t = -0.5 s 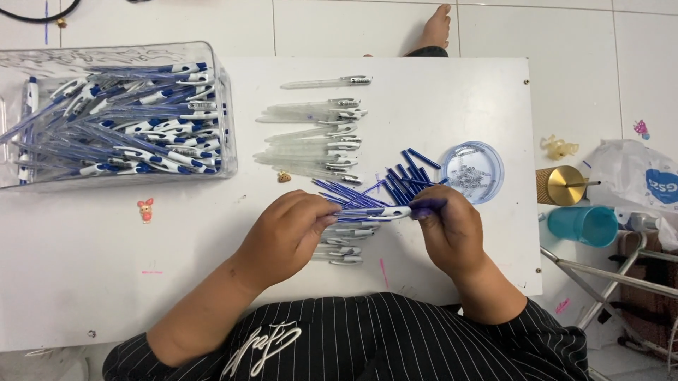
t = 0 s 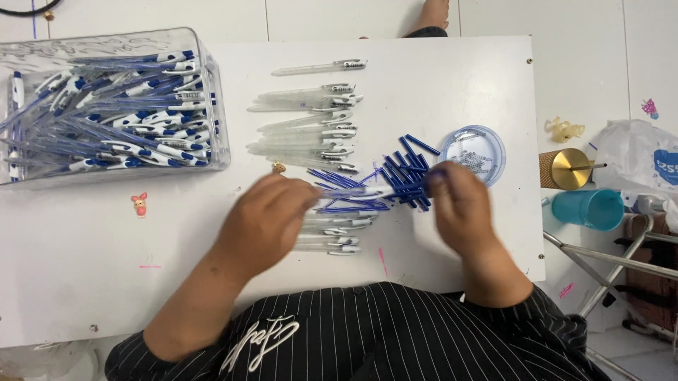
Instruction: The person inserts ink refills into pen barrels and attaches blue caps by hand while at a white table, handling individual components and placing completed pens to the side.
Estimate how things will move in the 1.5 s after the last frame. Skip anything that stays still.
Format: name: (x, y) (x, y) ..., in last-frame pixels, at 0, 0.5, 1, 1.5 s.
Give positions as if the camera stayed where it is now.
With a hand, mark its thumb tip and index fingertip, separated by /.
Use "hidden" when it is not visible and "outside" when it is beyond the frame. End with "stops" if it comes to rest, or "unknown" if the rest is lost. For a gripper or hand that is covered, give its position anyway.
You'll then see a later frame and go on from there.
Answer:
clear pen barrel with white clip: (352, 194) (301, 178) (293, 191) (278, 190)
blue pen insert: (411, 189) (448, 171) hidden hidden
left hand: (310, 202)/(320, 200) (259, 186)/(275, 172) (247, 199)/(273, 187) (233, 199)/(249, 185)
right hand: (434, 176)/(427, 182) (478, 163)/(472, 169) (418, 183)/(419, 157) (374, 205)/(361, 190)

